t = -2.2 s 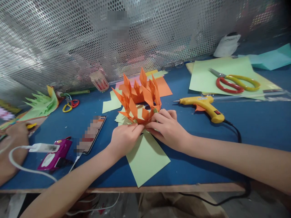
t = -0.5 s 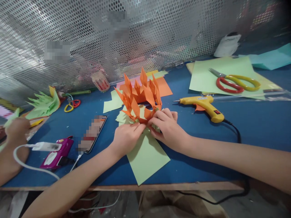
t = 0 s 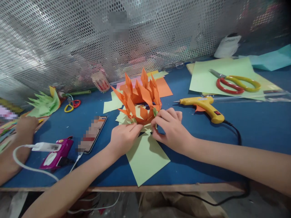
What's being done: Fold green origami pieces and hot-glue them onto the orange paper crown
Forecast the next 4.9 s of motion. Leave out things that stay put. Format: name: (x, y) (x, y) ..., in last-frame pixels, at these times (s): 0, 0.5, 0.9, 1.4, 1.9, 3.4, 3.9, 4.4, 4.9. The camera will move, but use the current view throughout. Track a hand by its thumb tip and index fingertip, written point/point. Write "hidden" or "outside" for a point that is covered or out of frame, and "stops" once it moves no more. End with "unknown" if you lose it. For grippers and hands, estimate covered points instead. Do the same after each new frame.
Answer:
orange paper crown: (139, 100) (141, 100) (140, 101) (139, 101) (140, 100) (139, 92) stops
left hand: (140, 126)/(141, 129) (142, 128)/(136, 131) (141, 129)/(136, 132) (140, 126)/(137, 127) (135, 126)/(134, 128) (138, 123)/(142, 114) (129, 109)/(129, 101) (135, 106)/(134, 105) (138, 106)/(135, 110)
right hand: (154, 126)/(155, 129) (149, 130)/(151, 129) (150, 128)/(149, 131) (148, 130)/(146, 127) (157, 117)/(152, 118) (155, 114)/(159, 115) (147, 107)/(152, 106) (149, 106)/(153, 104) (149, 104)/(150, 99)

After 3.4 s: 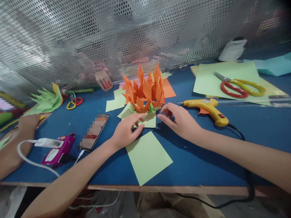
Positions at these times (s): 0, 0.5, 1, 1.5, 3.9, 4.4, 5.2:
left hand: (142, 124)/(146, 115) (132, 109)/(133, 101) (138, 106)/(137, 105) (142, 106)/(138, 110) (150, 105)/(152, 105) (150, 107)/(152, 107) (149, 106)/(152, 102)
right hand: (158, 115)/(163, 116) (150, 107)/(155, 107) (153, 106)/(156, 105) (153, 105)/(154, 99) unknown

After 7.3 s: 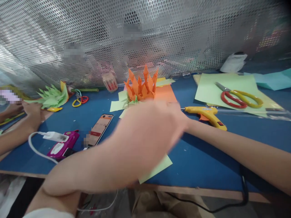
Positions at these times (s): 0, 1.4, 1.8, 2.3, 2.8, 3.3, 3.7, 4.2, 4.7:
light green paper square: (159, 166) (147, 156) (145, 156) (155, 147) (159, 137) (156, 136) stops
left hand: (178, 129)/(165, 114) (141, 178)/(147, 177) (140, 169)/(146, 165) (148, 162)/(154, 154) (163, 152)/(170, 143) (177, 175)/(169, 146) (175, 173)/(169, 147) (174, 172)/(167, 146) (177, 178)/(166, 145)
right hand: (152, 118)/(148, 111) (171, 186)/(154, 156) (164, 166)/(155, 155) (173, 155)/(168, 156) (172, 135)/(175, 140) (168, 133)/(173, 138) stops

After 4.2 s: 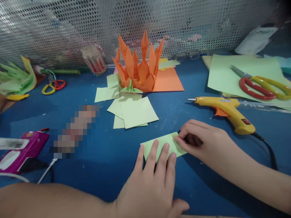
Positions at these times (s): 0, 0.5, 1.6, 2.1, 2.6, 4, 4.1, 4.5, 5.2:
light green paper square: (164, 146) (163, 147) (162, 148) (163, 148) (165, 149) (167, 133) stops
left hand: (190, 202)/(175, 156) (194, 212)/(173, 155) (185, 206)/(157, 165) (188, 213)/(155, 166) unknown
right hand: (178, 135)/(183, 142) (179, 136)/(184, 141) (174, 160)/(165, 160) (190, 148)/(176, 161) (195, 138)/(192, 153) (181, 141)/(175, 140) (180, 141)/(174, 138) (178, 139)/(174, 141) (179, 137)/(177, 139)

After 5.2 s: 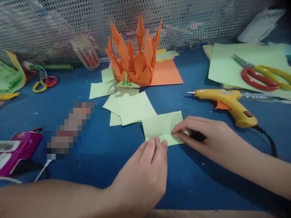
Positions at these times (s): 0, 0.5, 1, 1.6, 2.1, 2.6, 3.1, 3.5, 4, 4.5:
light green paper square: (164, 129) (165, 128) (166, 130) (165, 129) (165, 128) (165, 128) (168, 128) (169, 133) (171, 138) (170, 139)
left hand: (159, 160)/(166, 145) (161, 164)/(166, 148) (161, 163)/(156, 152) (171, 182)/(178, 157) (173, 183)/(179, 159) (172, 183)/(180, 161) (169, 172)/(176, 149) (168, 174)/(178, 155) (166, 165)/(170, 146) (163, 166)/(168, 146)
right hand: (178, 133)/(175, 135) (184, 139)/(167, 147) (202, 135)/(197, 149) (185, 144)/(176, 138) (189, 143)/(182, 141) (187, 139)/(186, 144) (190, 121)/(186, 124) (179, 126)/(168, 116) (192, 133)/(174, 134) (195, 138)/(170, 137)

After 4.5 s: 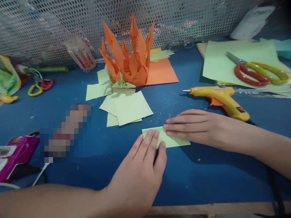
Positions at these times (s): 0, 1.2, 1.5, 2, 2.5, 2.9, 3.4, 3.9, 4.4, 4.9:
light green paper square: (166, 137) (168, 136) (168, 137) (171, 141) (171, 145) (172, 143) (170, 136) (168, 135) stops
left hand: (160, 164)/(164, 144) (165, 161)/(163, 140) (156, 143)/(159, 139) (168, 154)/(167, 137) (182, 173)/(164, 159) (183, 180)/(174, 152) (164, 145)/(167, 127) (165, 144)/(165, 145) (158, 158)/(157, 157) (162, 156)/(166, 152)
right hand: (189, 135)/(166, 135) (198, 127)/(195, 136) (194, 124)/(171, 122) (189, 140)/(171, 142) (188, 148)/(184, 153) (191, 146)/(180, 150) (181, 138)/(167, 120) (175, 132)/(172, 131) (173, 132)/(171, 137) (177, 133)/(166, 132)

